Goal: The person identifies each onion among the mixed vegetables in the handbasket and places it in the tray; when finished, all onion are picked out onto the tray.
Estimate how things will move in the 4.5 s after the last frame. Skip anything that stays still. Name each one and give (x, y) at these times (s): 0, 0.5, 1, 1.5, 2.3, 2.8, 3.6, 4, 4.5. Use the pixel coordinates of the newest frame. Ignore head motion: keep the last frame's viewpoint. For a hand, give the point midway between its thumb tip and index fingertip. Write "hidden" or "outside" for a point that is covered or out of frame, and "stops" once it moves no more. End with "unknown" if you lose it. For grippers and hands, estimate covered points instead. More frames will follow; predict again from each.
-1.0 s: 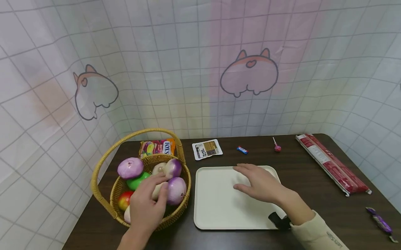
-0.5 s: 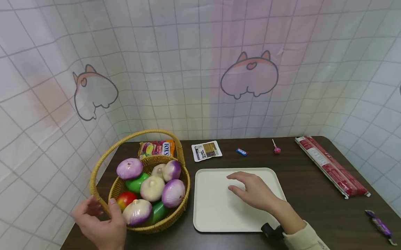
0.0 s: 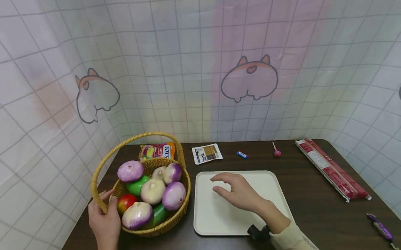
purple onion: (174, 196) (174, 196) (174, 196) (178, 197) (174, 203) (178, 195) (206, 169) (218, 164) (224, 163)
left hand: (117, 190) (123, 182) (127, 188) stops
right hand: (211, 182) (193, 180) (179, 178) (177, 187) (173, 199) (177, 190) (202, 168) (213, 163) (219, 157)

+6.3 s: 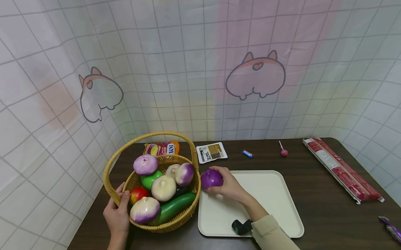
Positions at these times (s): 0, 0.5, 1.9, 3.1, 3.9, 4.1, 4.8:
right hand: (208, 177) (209, 176) (215, 161) (165, 199) (152, 201) (149, 203) (144, 201)

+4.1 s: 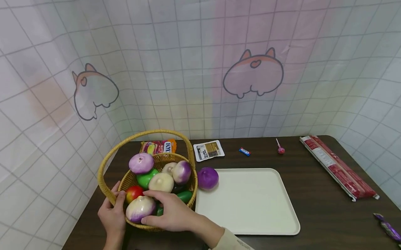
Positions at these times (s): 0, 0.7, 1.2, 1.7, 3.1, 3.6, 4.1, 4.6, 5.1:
white and purple onion: (142, 209) (139, 208) (138, 209) (144, 208) (202, 184) (220, 170) (233, 162) (242, 161) (242, 169)
right hand: (145, 202) (140, 201) (137, 207) (143, 205) (200, 180) (216, 167) (229, 161) (237, 159) (237, 166)

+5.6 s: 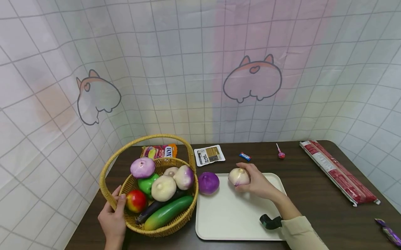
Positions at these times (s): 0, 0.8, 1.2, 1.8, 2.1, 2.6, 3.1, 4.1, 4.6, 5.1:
white and purple onion: (239, 178) (234, 182) (234, 182) (231, 183) stops
right hand: (234, 174) (229, 179) (230, 175) (228, 177) (228, 177) (228, 177) (234, 166) (196, 182) (180, 181) (167, 184)

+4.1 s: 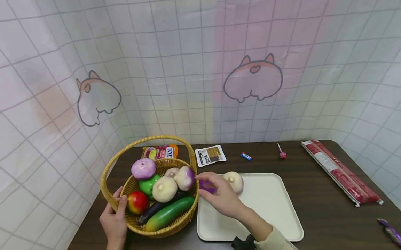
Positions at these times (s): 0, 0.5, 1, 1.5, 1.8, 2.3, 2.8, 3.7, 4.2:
white and purple onion: (165, 189) (165, 189) (164, 190) (159, 194) (155, 198) (154, 202) (157, 199) (184, 196) (206, 189)
right hand: (196, 183) (181, 182) (168, 185) (161, 187) (156, 192) (152, 196) (153, 194) (180, 190) (201, 183)

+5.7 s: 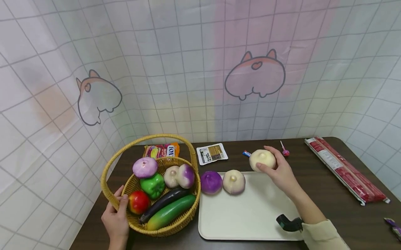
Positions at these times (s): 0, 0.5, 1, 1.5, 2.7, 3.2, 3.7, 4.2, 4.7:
white and purple onion: (263, 161) (269, 171) (265, 181) (262, 182) stops
right hand: (257, 154) (263, 164) (259, 174) (257, 176) (257, 172) (261, 164) (252, 162) (230, 177) (209, 180)

